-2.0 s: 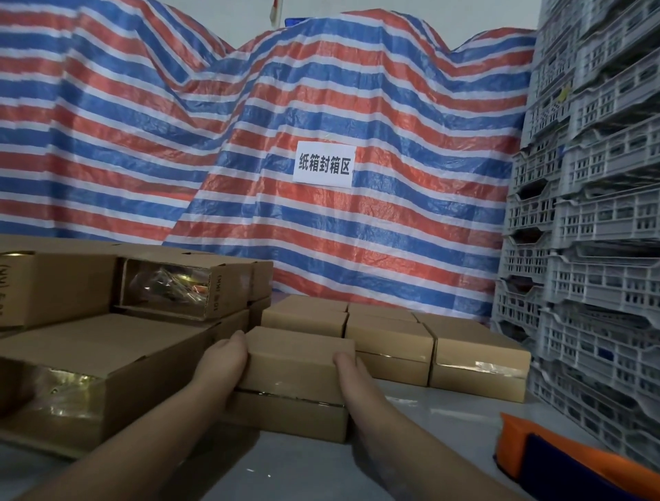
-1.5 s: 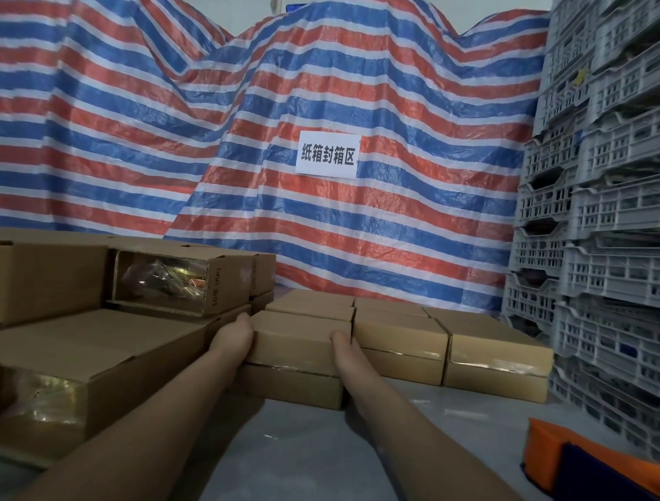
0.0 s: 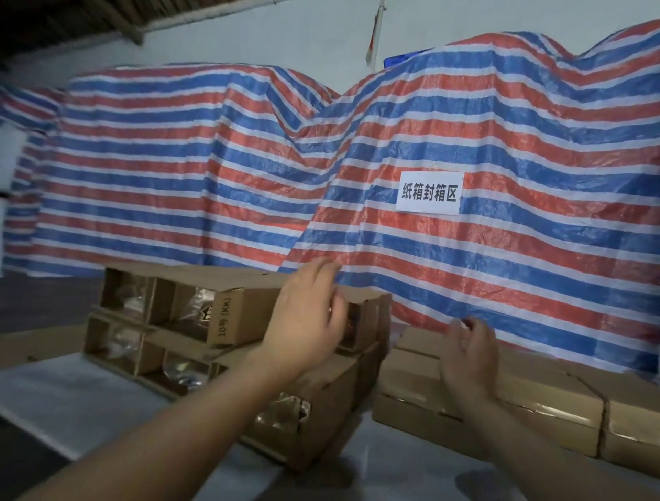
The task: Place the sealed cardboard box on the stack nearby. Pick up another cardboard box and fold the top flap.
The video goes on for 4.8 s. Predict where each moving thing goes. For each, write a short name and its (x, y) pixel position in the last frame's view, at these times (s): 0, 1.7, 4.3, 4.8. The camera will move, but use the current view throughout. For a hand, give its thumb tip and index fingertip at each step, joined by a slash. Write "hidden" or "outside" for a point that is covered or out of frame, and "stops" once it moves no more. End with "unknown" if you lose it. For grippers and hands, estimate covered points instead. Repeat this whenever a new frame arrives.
brown cardboard box: (222, 308) (319, 287) (546, 479) (548, 479)
left hand: (341, 287)/(342, 259) (284, 215)/(293, 218) (485, 384)/(505, 391) unknown
right hand: (454, 317)/(458, 317) (384, 213)/(384, 219) unknown

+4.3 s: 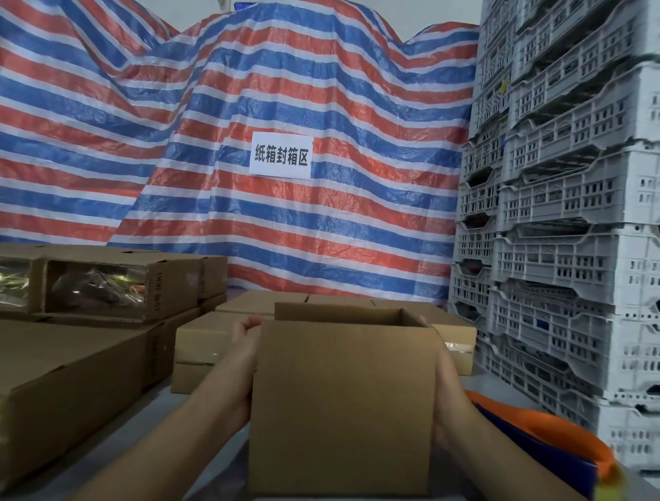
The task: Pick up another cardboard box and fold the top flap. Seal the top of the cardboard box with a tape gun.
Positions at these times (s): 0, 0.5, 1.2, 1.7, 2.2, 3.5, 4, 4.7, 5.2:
brown cardboard box: (343, 398) (343, 398) (343, 399) (340, 404) (341, 408) (350, 422) (343, 423) stops
orange and blue tape gun: (547, 446) (547, 446) (547, 446) (547, 446) (547, 446) (547, 446) (515, 443) (362, 291) (348, 293)

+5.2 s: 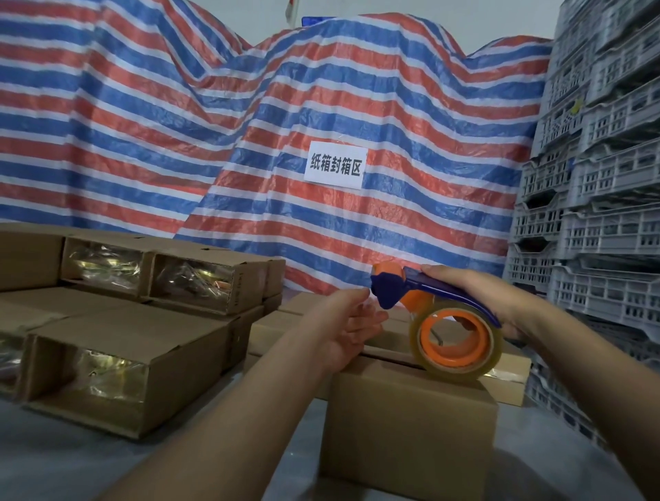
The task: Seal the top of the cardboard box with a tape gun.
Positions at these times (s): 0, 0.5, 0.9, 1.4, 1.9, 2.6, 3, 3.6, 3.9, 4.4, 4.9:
brown cardboard box: (409, 427) (409, 427) (409, 427) (409, 427) (409, 427) (409, 427) (415, 428) (421, 426) (419, 425) (422, 431) (428, 430)
orange and blue tape gun: (443, 322) (445, 322) (475, 329) (444, 337) (432, 339) (432, 341) (436, 338) (554, 358) (566, 369) (593, 366) (644, 416)
left hand: (374, 296)/(381, 307) (373, 310)/(373, 307) (352, 332)/(355, 321) (319, 344)/(323, 352) (328, 362)/(329, 372) (328, 370)/(328, 380) (362, 340)/(350, 371) (364, 348)/(358, 377) (357, 314)/(351, 351) (455, 402)/(432, 355) (506, 408)/(453, 377)
right hand: (420, 266)/(419, 286) (418, 266)/(416, 283) (432, 284)/(430, 304) (395, 284)/(415, 313) (388, 289)/(409, 314) (384, 291)/(397, 311) (388, 291)/(395, 306) (478, 321)/(492, 330) (479, 320)/(487, 329) (505, 311)/(516, 334) (531, 347)/(564, 382)

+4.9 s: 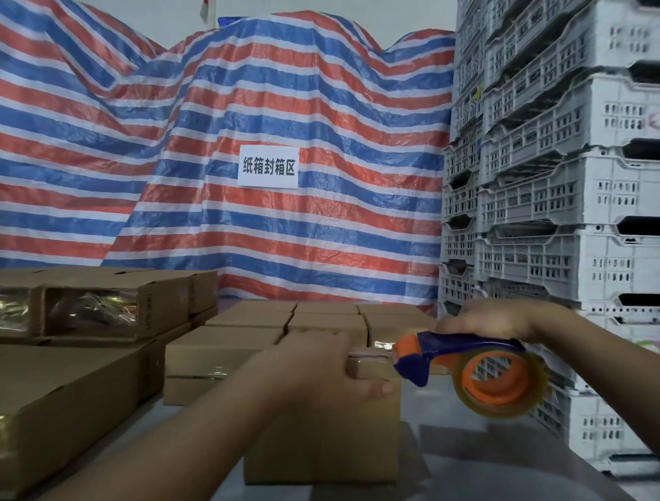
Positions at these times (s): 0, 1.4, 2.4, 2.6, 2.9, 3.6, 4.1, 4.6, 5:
brown cardboard box: (328, 418) (332, 427) (325, 424) (320, 420) (322, 417) (333, 398) (324, 375) (325, 367) (324, 365)
orange and blue tape gun: (480, 369) (467, 446) (472, 426) stops
left hand: (392, 383)/(357, 362) (408, 389)/(397, 341) (389, 367)/(385, 320) (344, 314)/(331, 280) (288, 389)/(265, 345) (290, 348)/(285, 368) (319, 372)/(312, 340) (316, 361)/(310, 337) (316, 362)/(309, 340)
right hand: (425, 320)/(447, 348) (434, 389)/(483, 424) (398, 337)/(363, 344) (413, 345)/(384, 361) (354, 413)/(376, 350) (361, 355)/(389, 376) (346, 388)/(356, 353) (342, 376)/(351, 347) (341, 376)/(348, 344)

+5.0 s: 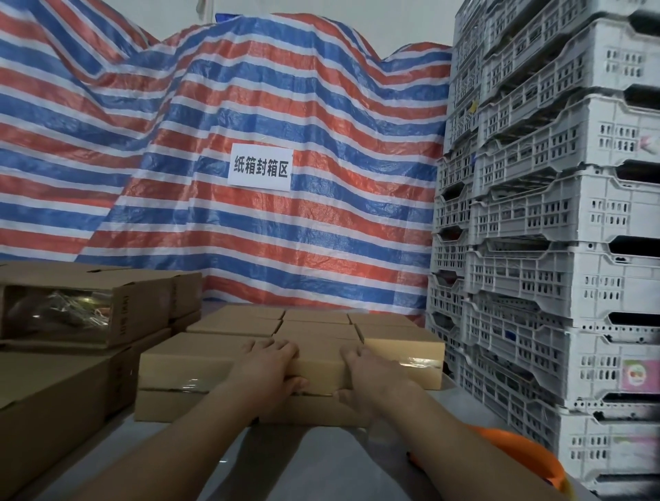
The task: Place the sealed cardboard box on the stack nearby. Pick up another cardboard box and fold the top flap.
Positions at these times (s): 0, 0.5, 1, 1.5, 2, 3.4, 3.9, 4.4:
brown cardboard box: (315, 379) (301, 379) stops
brown cardboard box: hidden outside outside outside outside (271, 324) (307, 436) (305, 422)
left hand: (307, 376)/(300, 351) (290, 355)/(289, 355) (199, 394)/(181, 431) outside outside (223, 221)/(252, 249) (226, 321)/(271, 342) (205, 346)/(212, 378)
right hand: (334, 392)/(341, 357) (308, 358)/(313, 357) (288, 477)/(289, 489) outside outside (311, 319)/(331, 269) (369, 368)/(356, 363) (395, 340)/(346, 366)

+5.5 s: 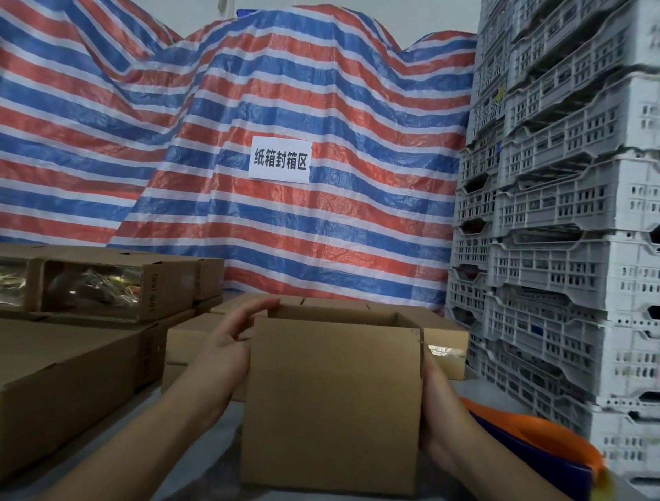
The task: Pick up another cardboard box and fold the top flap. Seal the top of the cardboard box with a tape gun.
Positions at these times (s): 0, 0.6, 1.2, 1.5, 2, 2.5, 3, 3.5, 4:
brown cardboard box: (332, 400) (332, 401) (333, 403) (333, 400) (334, 412) (333, 416) (342, 427) (347, 429) (344, 434)
orange and blue tape gun: (541, 449) (541, 449) (541, 449) (541, 449) (541, 449) (541, 449) (541, 449) (541, 449) (500, 443)
left hand: (269, 327)/(279, 297) (283, 317)/(288, 309) (258, 289)/(296, 315) (293, 329)/(301, 326) (285, 338)/(266, 291) (275, 333)/(286, 313) (391, 377)/(368, 329) (387, 379)/(369, 337) (387, 379)/(366, 346)
right hand: (409, 328)/(370, 357) (404, 323)/(367, 344) (390, 349)/(370, 361) (385, 342)/(362, 357) (381, 362)/(361, 349) (384, 356)/(369, 349) (385, 356)/(371, 351) (448, 359)/(453, 364) (469, 421)/(500, 437)

